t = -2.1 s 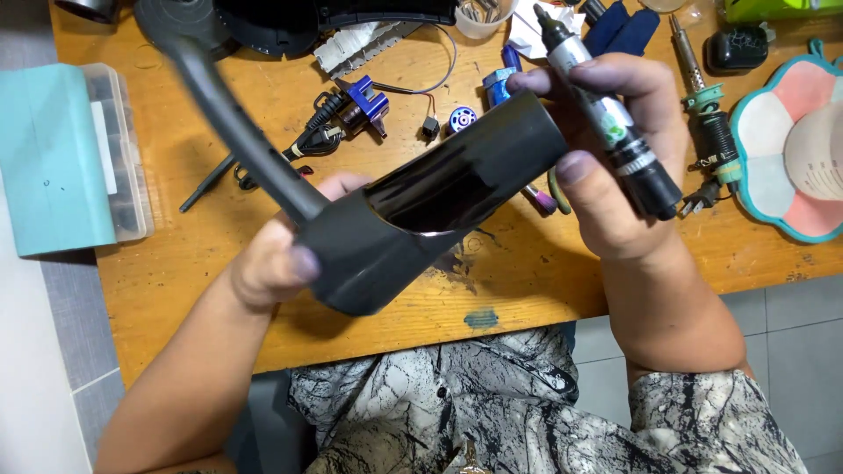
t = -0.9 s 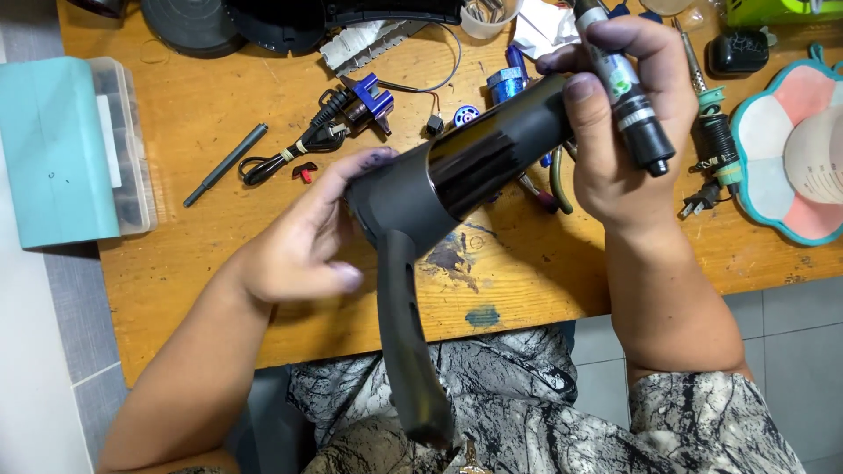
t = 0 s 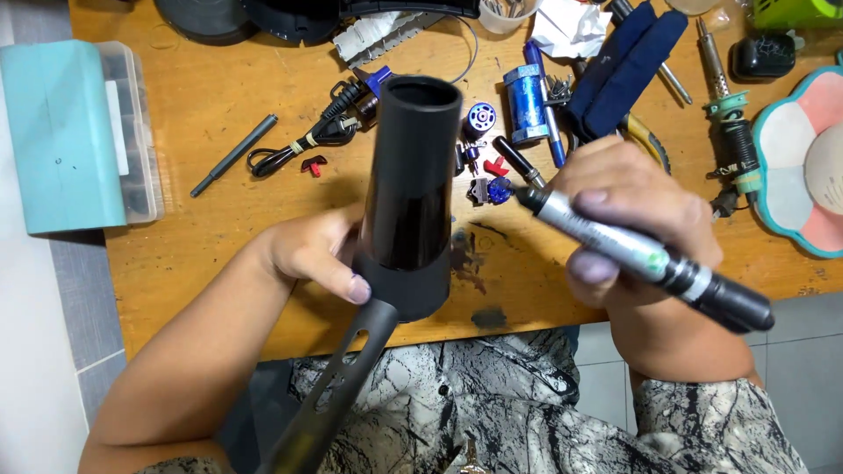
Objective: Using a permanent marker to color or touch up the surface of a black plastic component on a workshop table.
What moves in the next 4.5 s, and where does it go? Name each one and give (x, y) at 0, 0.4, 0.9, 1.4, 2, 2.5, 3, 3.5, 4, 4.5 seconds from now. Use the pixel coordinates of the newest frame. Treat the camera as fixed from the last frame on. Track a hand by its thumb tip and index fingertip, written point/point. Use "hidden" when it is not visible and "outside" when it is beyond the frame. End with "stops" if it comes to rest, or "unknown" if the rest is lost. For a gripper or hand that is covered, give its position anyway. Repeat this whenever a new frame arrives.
black plastic hair dryer housing: (408, 226) (404, 233) (423, 225) (422, 221) (424, 217) (425, 215) (431, 213) stops
black permanent marker: (643, 258) (579, 265) (559, 269) (568, 265) (558, 269) (559, 267) (559, 265) (565, 259) (568, 255) (558, 261)
left hand: (359, 297)/(429, 233) (361, 302)/(403, 275) (388, 297)/(425, 258) (391, 294)/(422, 262) (398, 288)/(422, 247) (401, 286)/(428, 241) (403, 285)/(427, 234) (406, 287)/(432, 234) stops
right hand: (587, 264)/(596, 204) (515, 274)/(528, 223) (496, 274)/(510, 229) (504, 259)/(516, 224) (497, 261)/(509, 228) (500, 258)/(512, 225) (496, 260)/(511, 223) (504, 250)/(519, 217) (503, 243)/(519, 209) (498, 243)/(515, 211)

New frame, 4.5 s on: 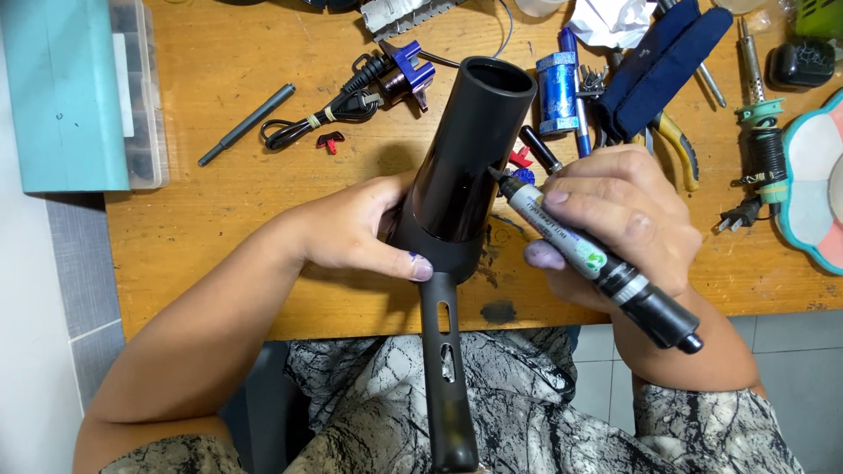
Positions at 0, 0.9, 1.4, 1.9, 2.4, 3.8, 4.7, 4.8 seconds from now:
left hand: (426, 273)/(453, 216) (429, 274)/(453, 217) (433, 278)/(454, 212) (433, 277)/(455, 205) (434, 279)/(455, 200) (436, 282)/(456, 154) (439, 276)/(450, 139) (438, 275)/(449, 138)

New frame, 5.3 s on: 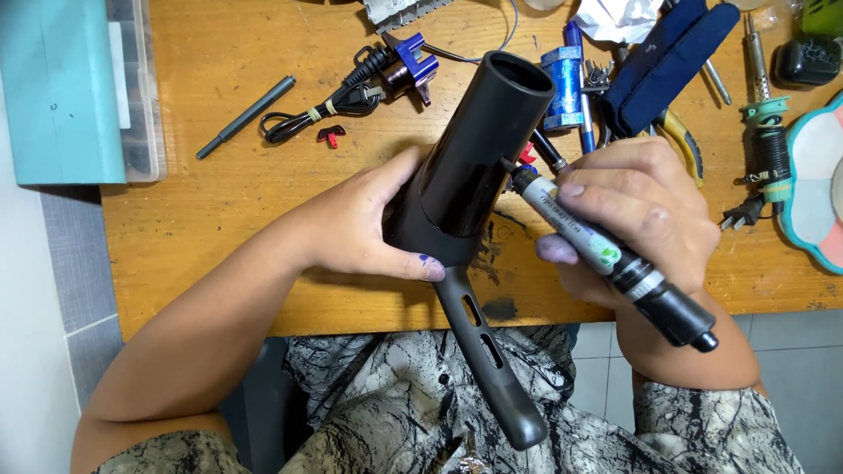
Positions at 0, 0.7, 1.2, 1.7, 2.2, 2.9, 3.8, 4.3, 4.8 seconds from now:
black permanent marker: (611, 257) (617, 256) (609, 262) (615, 259) (594, 272) (617, 262) stops
left hand: (439, 275)/(447, 185) (438, 274)/(447, 188) (438, 275)/(456, 178) (430, 249)/(451, 174) (435, 250)/(457, 166) (432, 249)/(449, 155) stops
right hand: (545, 238)/(560, 212) (553, 237)/(567, 210) (539, 239)/(558, 207) (542, 238)/(561, 210) (532, 253)/(550, 214) (554, 242)/(572, 202) (546, 250)/(566, 216) (552, 249)/(571, 215) (553, 246)/(576, 202)

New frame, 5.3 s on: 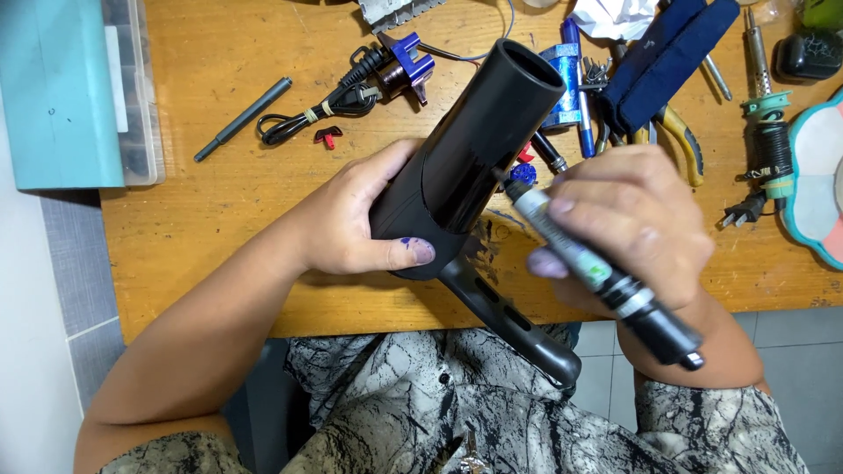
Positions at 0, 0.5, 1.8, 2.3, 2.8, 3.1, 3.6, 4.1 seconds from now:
black permanent marker: (599, 271) (598, 271) (598, 262) (602, 258) (609, 256) (610, 259) (601, 267) (600, 271)
right hand: (533, 254)/(556, 214) (537, 250)/(560, 211) (541, 232)/(558, 208) (536, 233)/(560, 203) (541, 236)/(568, 200) (536, 242)/(561, 208) (528, 250)/(553, 214) (528, 253)/(554, 215)

